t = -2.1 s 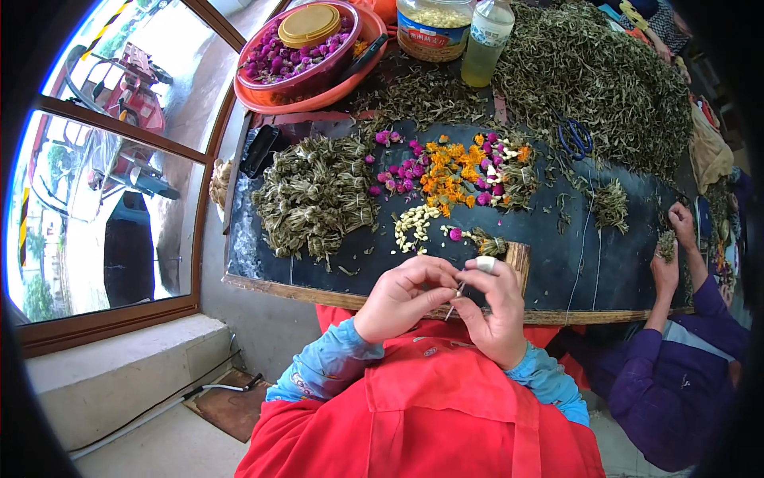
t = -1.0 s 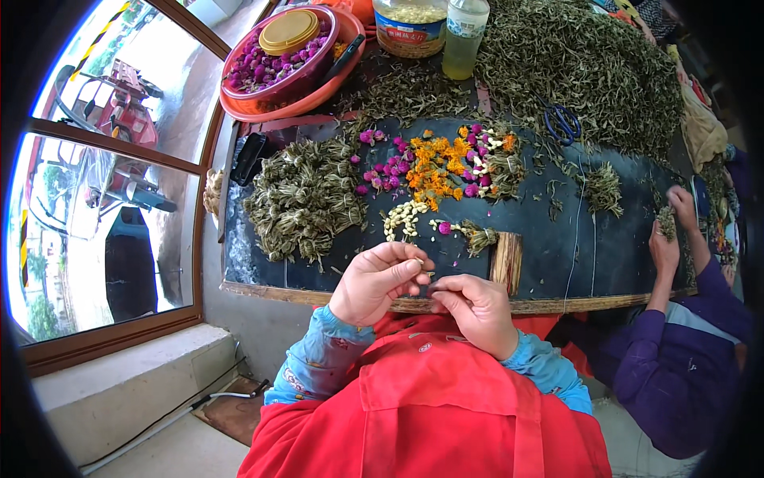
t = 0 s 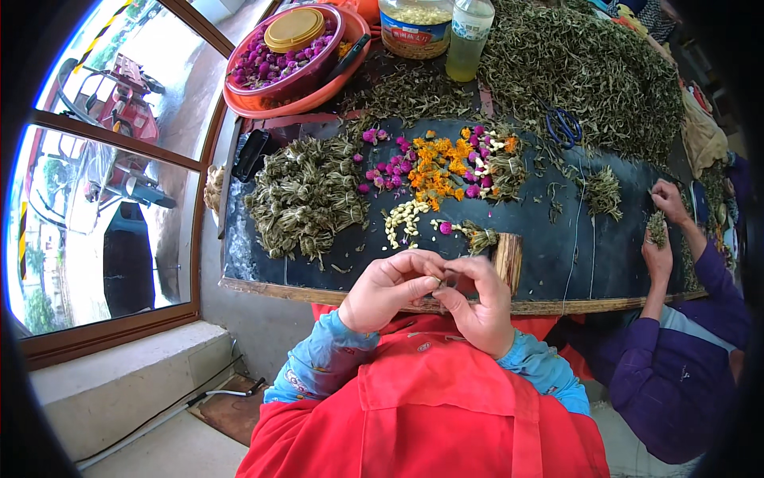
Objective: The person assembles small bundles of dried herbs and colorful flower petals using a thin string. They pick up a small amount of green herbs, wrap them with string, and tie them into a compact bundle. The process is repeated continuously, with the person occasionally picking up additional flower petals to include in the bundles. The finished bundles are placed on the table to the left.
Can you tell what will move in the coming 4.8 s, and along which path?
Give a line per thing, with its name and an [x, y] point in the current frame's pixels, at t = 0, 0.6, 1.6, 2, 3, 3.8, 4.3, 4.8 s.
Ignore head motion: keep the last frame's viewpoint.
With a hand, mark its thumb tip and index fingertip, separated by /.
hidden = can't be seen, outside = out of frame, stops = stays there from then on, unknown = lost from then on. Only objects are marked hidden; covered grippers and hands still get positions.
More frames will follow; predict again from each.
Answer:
needle with white thread: [444, 283] [488, 303] [449, 282] [448, 279] hidden [410, 287] [427, 292] [457, 249]
tied herb bundle with flowers: [479, 237] [492, 239] [438, 259] [438, 262] [433, 267] [402, 243] [408, 246] [316, 246]
left hand: [432, 282]/[438, 272] [489, 248]/[494, 224] [429, 263]/[433, 231] [425, 281]/[446, 255] [422, 273]/[438, 240] [401, 241]/[409, 217] [398, 227]/[420, 209] [306, 235]/[324, 223]
right hand: [439, 284]/[447, 266] [529, 278]/[527, 269] [457, 289]/[457, 281] [452, 288]/[452, 278] [452, 268]/[448, 257] [424, 198]/[425, 198] [434, 188]/[429, 185] [681, 262]/[677, 244]

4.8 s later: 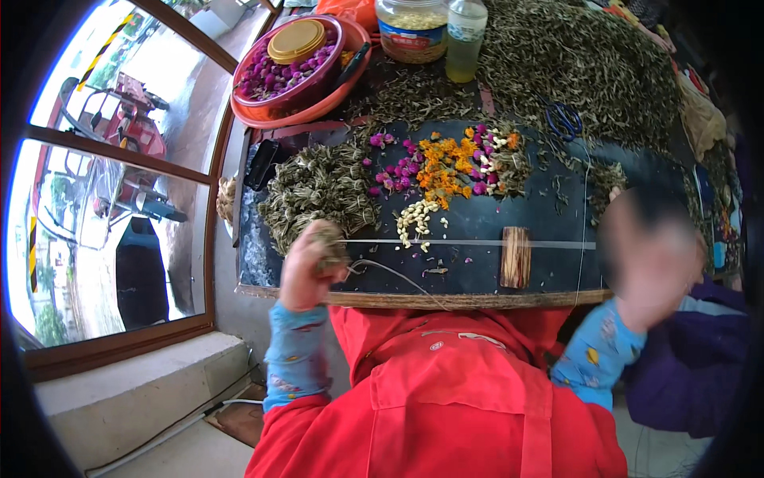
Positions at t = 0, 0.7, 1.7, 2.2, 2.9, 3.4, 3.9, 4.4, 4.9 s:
needle with white thread: [466, 243] [485, 268] [463, 279] [486, 290] [506, 299] [499, 300] [499, 300] [499, 300] [509, 294]
tied herb bundle with flowers: [331, 249] [417, 236] [356, 194] [410, 199] [501, 232] [501, 226] [508, 279] [501, 247] [510, 186]
small wooden block: [514, 257] [514, 257] [514, 257] [514, 257] [514, 257] [515, 257] [526, 240] [514, 256] [514, 256]
left hand: [319, 239]/[336, 228] [419, 241]/[421, 234] [342, 176]/[352, 177] [390, 177]/[415, 190] [490, 212]/[498, 225] [506, 223]/[507, 223] [512, 265]/[517, 273] [511, 251]/[497, 239] [509, 206]/[507, 186]
right hand: [683, 239]/[677, 221] [527, 293]/[524, 292] [574, 383]/[578, 386] [563, 335]/[566, 330] [522, 270]/[522, 269] [533, 257]/[536, 256] [527, 276]/[515, 269] [531, 246]/[532, 247] [541, 303]/[539, 305]

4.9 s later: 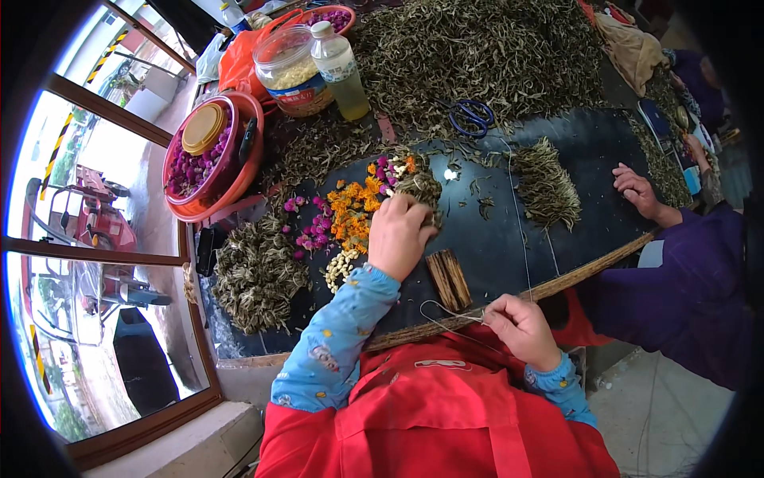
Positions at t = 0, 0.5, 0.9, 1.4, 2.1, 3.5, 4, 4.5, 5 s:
needle with white thread: [451, 317] [453, 308] [401, 337] [372, 339] [376, 335] [383, 327] [394, 335] [387, 351] [421, 331]
left hand: [433, 227]/[426, 209] [437, 301]/[442, 281] [380, 336]/[383, 331] [237, 364]/[229, 339] [362, 348]/[358, 322] [377, 335]/[378, 321] [391, 341]/[384, 322] [362, 356]/[364, 351] [385, 357]/[378, 351]
right hand: [487, 317]/[487, 319] [464, 294]/[467, 296] [413, 340]/[414, 336] [384, 336]/[386, 335] [387, 332]/[388, 330] [389, 334]/[391, 330] [397, 339]/[400, 335] [411, 347]/[415, 343] [459, 338]/[460, 325]

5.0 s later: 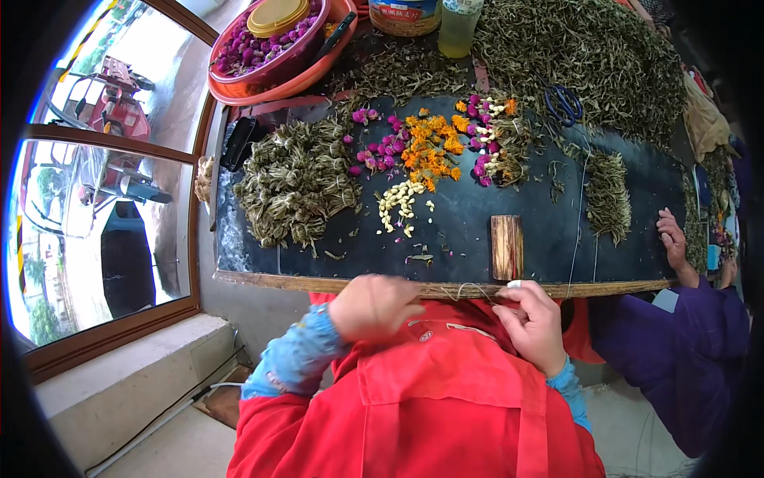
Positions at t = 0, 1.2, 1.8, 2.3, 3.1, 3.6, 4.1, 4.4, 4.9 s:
needle with white thread: [463, 292] [457, 277] [447, 278] [445, 264] [446, 267] [445, 264] [465, 289] [485, 302] [476, 288]
purple globe flower: hidden hidden [427, 237] [432, 247] [439, 258] [435, 252] [452, 262] [461, 268] [478, 278]
left hand: [415, 310]/[408, 301] [371, 169]/[376, 158] [414, 238]/[420, 226] [420, 247]/[424, 241] [429, 261]/[429, 256] [425, 255]/[427, 248] [456, 289]/[460, 279] [451, 214]/[445, 212] [402, 209]/[396, 206]
right hand: [499, 311]/[505, 297] [485, 275]/[472, 261] [456, 262]/[445, 251] [452, 272]/[446, 260] [450, 276]/[442, 262] [454, 273]/[448, 269] [476, 291]/[481, 281] [526, 322]/[518, 316] [505, 286]/[498, 277]

